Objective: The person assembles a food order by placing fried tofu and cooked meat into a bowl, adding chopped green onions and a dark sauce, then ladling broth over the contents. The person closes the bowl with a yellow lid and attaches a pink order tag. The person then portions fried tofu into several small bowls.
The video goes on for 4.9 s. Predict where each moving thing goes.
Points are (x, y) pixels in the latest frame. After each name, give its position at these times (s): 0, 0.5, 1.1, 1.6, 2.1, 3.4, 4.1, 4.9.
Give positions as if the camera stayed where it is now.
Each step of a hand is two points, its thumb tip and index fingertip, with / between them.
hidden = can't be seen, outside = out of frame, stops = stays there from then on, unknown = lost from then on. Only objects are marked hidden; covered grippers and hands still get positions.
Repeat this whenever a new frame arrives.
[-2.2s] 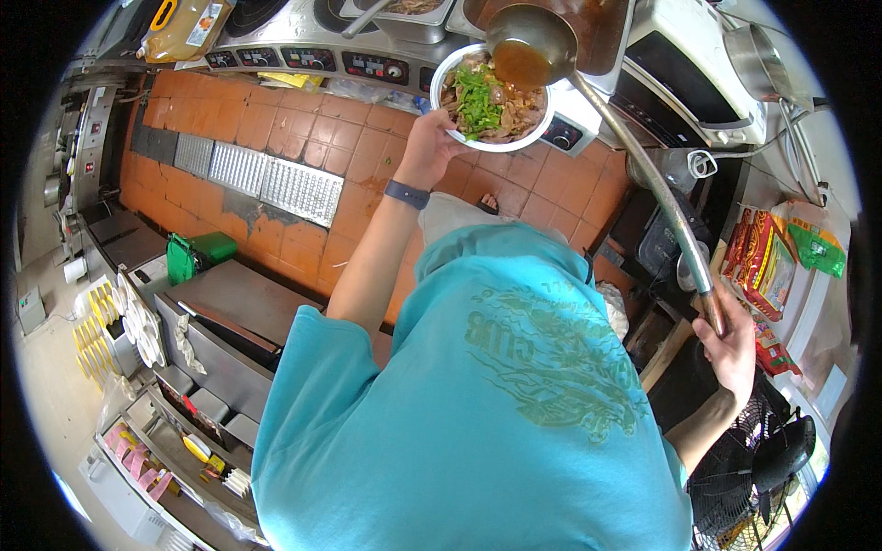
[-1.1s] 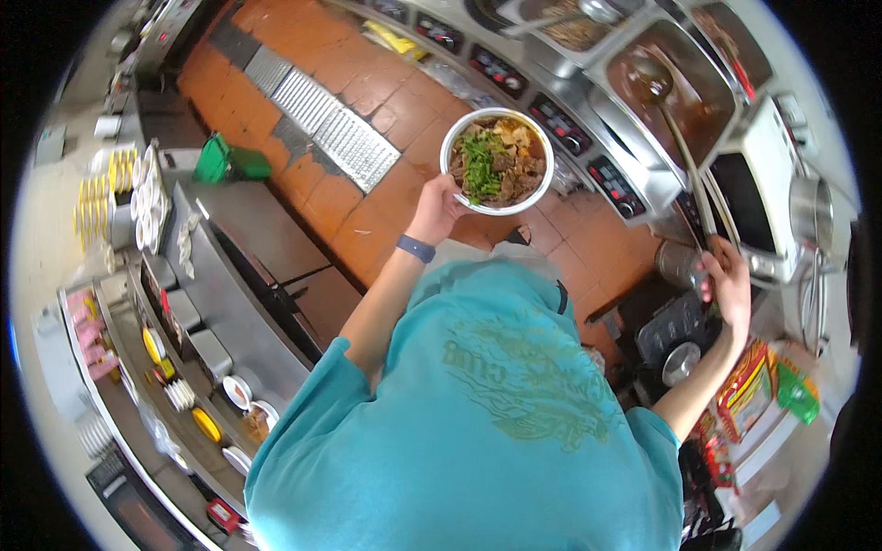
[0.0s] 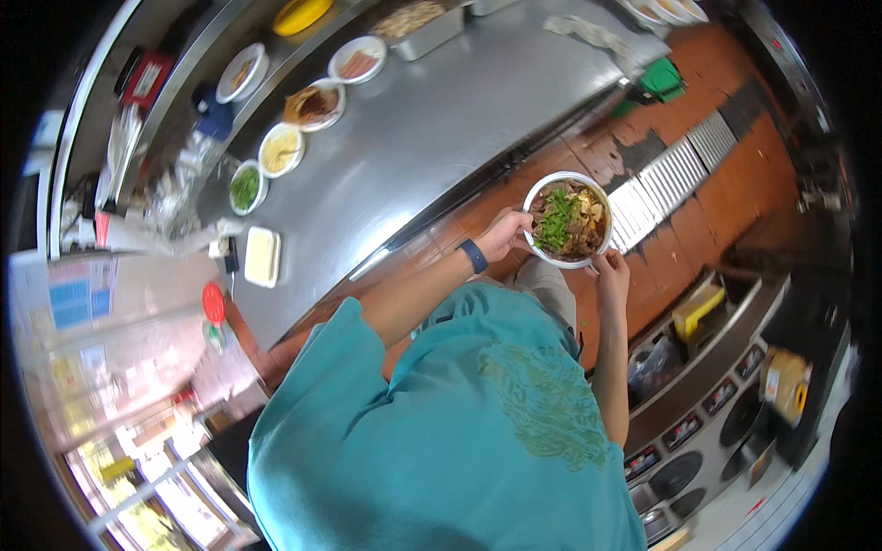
white bowl of meat, tofu and green onions: (568, 219) (457, 137) (439, 121) (439, 121) (439, 121) hidden hidden hidden
round yellow lid: (302, 12) (302, 12) (302, 12) (302, 19) (302, 21) (441, 123) (443, 133) (435, 120)
left hand: (529, 223)/(539, 222) (434, 161)/(437, 151) (422, 162)/(420, 154) (424, 186)/(428, 182) (414, 186)/(418, 179) (420, 145)/(418, 142) (413, 128)/(415, 130) (448, 166)/(428, 160)
right hand: (594, 253)/(597, 255) (494, 141)/(497, 139) (379, 34)/(381, 34) (308, 21)/(310, 19) (326, 24)/(320, 22) (473, 100)/(472, 97) (437, 112)/(448, 115) (468, 145)/(462, 136)

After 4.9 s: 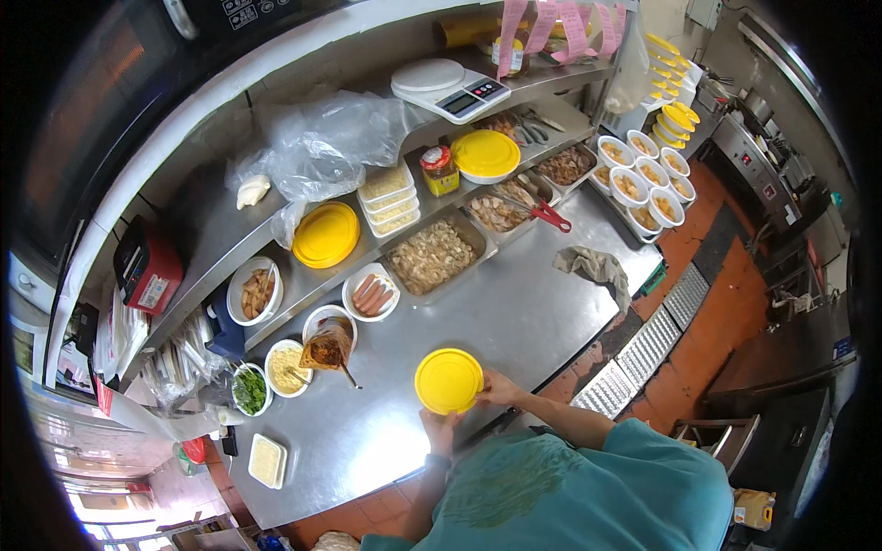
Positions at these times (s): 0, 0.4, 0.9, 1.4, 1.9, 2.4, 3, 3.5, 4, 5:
round yellow lid: (449, 382) (485, 357) (541, 314) (542, 315) (542, 315) (542, 315) (542, 315) (542, 315) hidden hidden
pink order tag: (543, 25) (543, 25) (543, 25) (524, 23) (585, 134) (569, 323) (568, 322) (561, 323) hidden hidden
left hand: (454, 412)/(436, 404) (483, 387)/(466, 379) (529, 347)/(514, 341) (540, 350)/(532, 350) (537, 355)/(534, 356) (548, 351)/(546, 352) (579, 374)/(575, 380) (634, 375)/(634, 379) (680, 339)/(679, 340) (769, 293)/(769, 295)
right hand: (475, 397)/(469, 387) (507, 380)/(505, 365) (567, 324)/(566, 321) (522, 11)/(518, 10) (582, 132)/(569, 133) (553, 323)/(560, 307) (585, 316)/(586, 306) (625, 454)/(620, 465) (764, 379)/(761, 383) unknown

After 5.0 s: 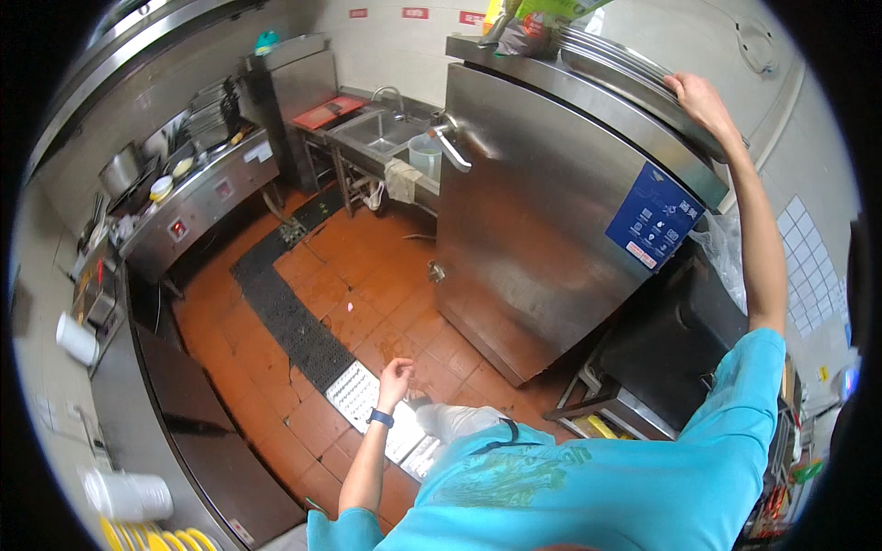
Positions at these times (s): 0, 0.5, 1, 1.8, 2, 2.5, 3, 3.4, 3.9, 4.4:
large shallow steel tray: (631, 69) hidden hidden (148, 274) (95, 291) (69, 289) (85, 326) (71, 312) (75, 305) (67, 277)
left hand: (409, 369)/(411, 365) (379, 372)/(384, 371) (388, 367)/(391, 369) (214, 397)/(213, 392) (199, 448)/(198, 444) (156, 359)/(154, 352) (134, 345)/(131, 343) (130, 334)/(127, 343) (137, 331)/(132, 345) (130, 319)/(123, 322)

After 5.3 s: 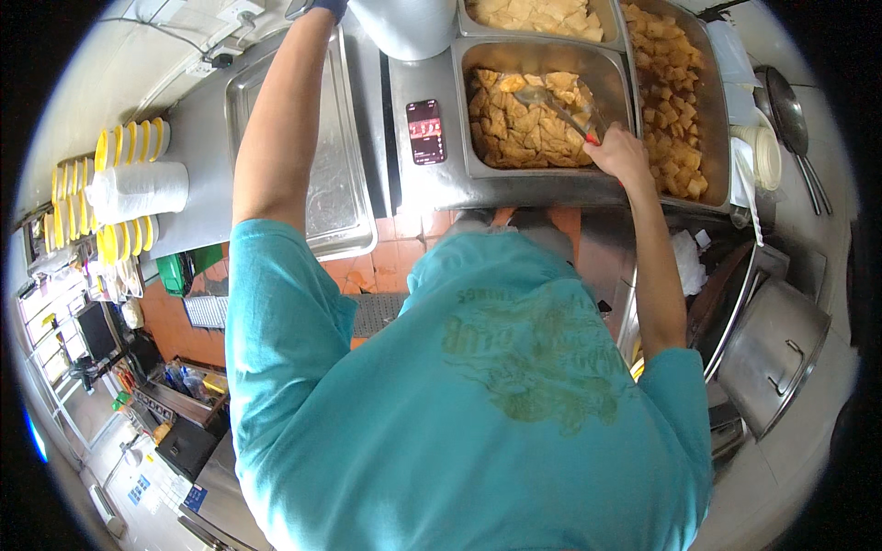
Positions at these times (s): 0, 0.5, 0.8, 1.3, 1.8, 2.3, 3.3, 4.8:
red-handled steel tongs: (569, 116) (570, 107) (606, 132) (633, 152) (608, 134) (603, 29) (598, 16) (702, 131)
small white disposable bowl: hidden hidden (403, 47) (487, 114) (456, 116) (489, 116) (521, 80) (547, 84)
triangular fried tofu piece: hidden hidden (580, 78) (485, 128) (452, 126) (500, 125) hidden hidden
small fried tofu piece: hidden hidden hidden hidden (564, 94) (473, 90) (520, 61) (556, 65)
left hand: outside outside (354, 52)/(329, 27) (433, 101)/(445, 92) (413, 115)/(414, 101) (439, 106)/(443, 95) (474, 73)/(475, 67) (498, 67)/(508, 64)
right hand: (583, 144)/(613, 135) (582, 138)/(593, 133) (613, 159)/(618, 161) (646, 203)/(654, 197) (623, 161)/(641, 165) (617, 55)/(638, 61) (608, 37)/(622, 49) (701, 149)/(713, 165)

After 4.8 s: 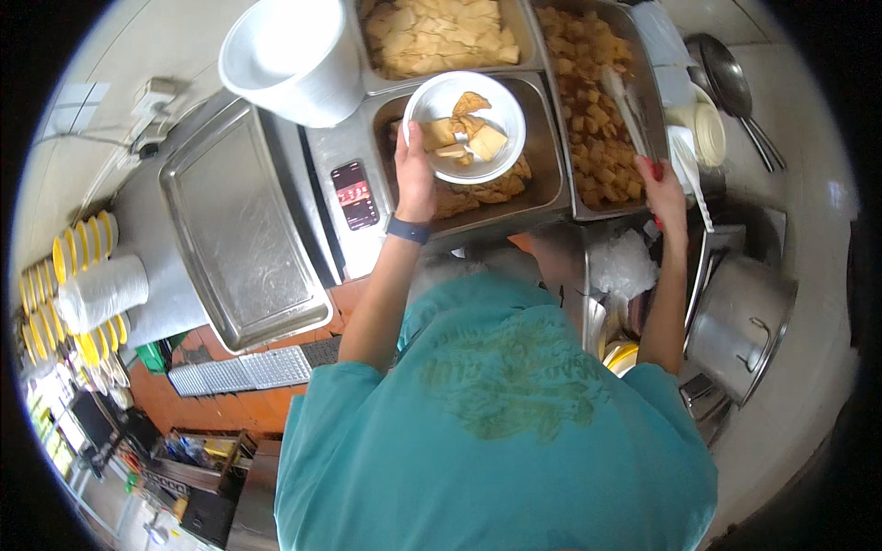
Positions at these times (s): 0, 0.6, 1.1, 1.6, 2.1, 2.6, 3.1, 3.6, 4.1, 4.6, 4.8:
red-handled steel tongs: (635, 135) (614, 109) (590, 158) (574, 124) (595, 154) (571, 183) (599, 170) (624, 164) (623, 173) (595, 135) (600, 143)
small white disposable bowl: (464, 127) (477, 151) (495, 136) (497, 145) (495, 139) (501, 139) (491, 150) (245, 202) (199, 212) stops
small fried tofu piece: (471, 103) (484, 127) (502, 115) (506, 122) (503, 119) (505, 124) (507, 129) hidden hidden hidden hidden
left hand: (410, 122)/(422, 112) (429, 148)/(434, 137) (454, 124)/(456, 117) (451, 134)/(455, 124) (453, 127)/(455, 119) (457, 123)/(466, 117) (441, 130)/(452, 123) (234, 231)/(239, 219) (159, 148)/(152, 149) (218, 35)/(216, 26) (208, 24)/(202, 22)
right hand: (636, 154)/(651, 162) (609, 113)/(615, 125) (614, 186)/(606, 190) (579, 137)/(600, 136) (595, 161)/(595, 172) (592, 216)/(591, 223) (626, 200)/(612, 210) (628, 195)/(635, 196) (622, 193)/(642, 192) (596, 158)/(607, 161) (597, 158)/(605, 164)

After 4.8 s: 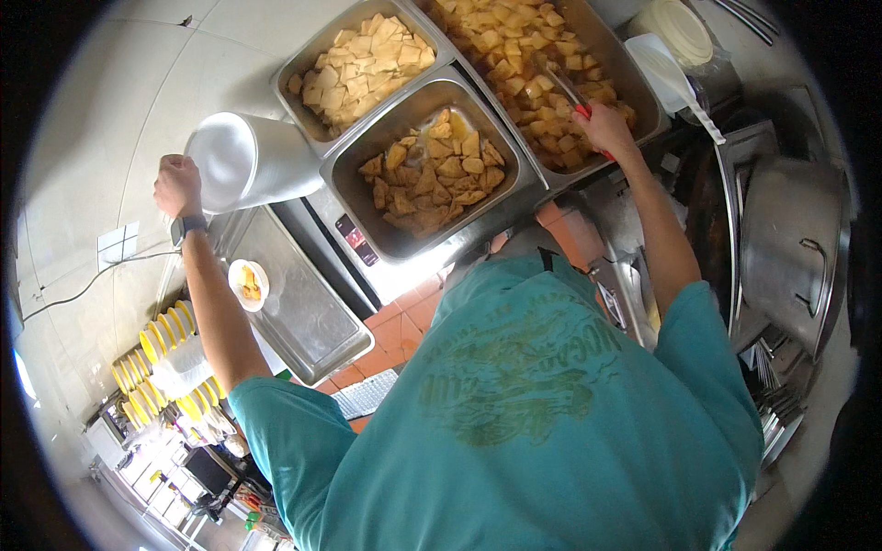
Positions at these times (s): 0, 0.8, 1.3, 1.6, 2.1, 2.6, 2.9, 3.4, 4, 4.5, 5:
red-handled steel tongs: (571, 95) (550, 122) (551, 95) (569, 103) (524, 138) (507, 169) (496, 163) (488, 145) (493, 129) (494, 134) (520, 142)
small white disposable bowl: (220, 161) (451, 143) (443, 154) (450, 141) (434, 151) (344, 205) (354, 213) (342, 229) (357, 224) (359, 211) (360, 227)
oblong fried tofu piece: hidden hidden hidden hidden hidden hidden hidden hidden (446, 157) (342, 202) (340, 215)
left hand: (184, 162)/(179, 161) (401, 141)/(408, 139) (397, 154)/(404, 148) (405, 140)/(412, 135) (380, 157)/(392, 144) (308, 233)/(315, 212) (318, 241)/(325, 220) (311, 259)/(317, 238) (324, 248)/(326, 229) (320, 240)/(331, 216) (324, 255)/(332, 233)
right hand: (573, 113)/(587, 115) (586, 153)/(593, 156) (548, 108)/(565, 117) (582, 117)/(583, 136) (560, 169)/(556, 171) (541, 164)/(541, 144) (534, 153)/(531, 143) (526, 130)/(508, 125) (553, 109)/(517, 90) (546, 135)/(532, 110) (573, 145)/(562, 117)

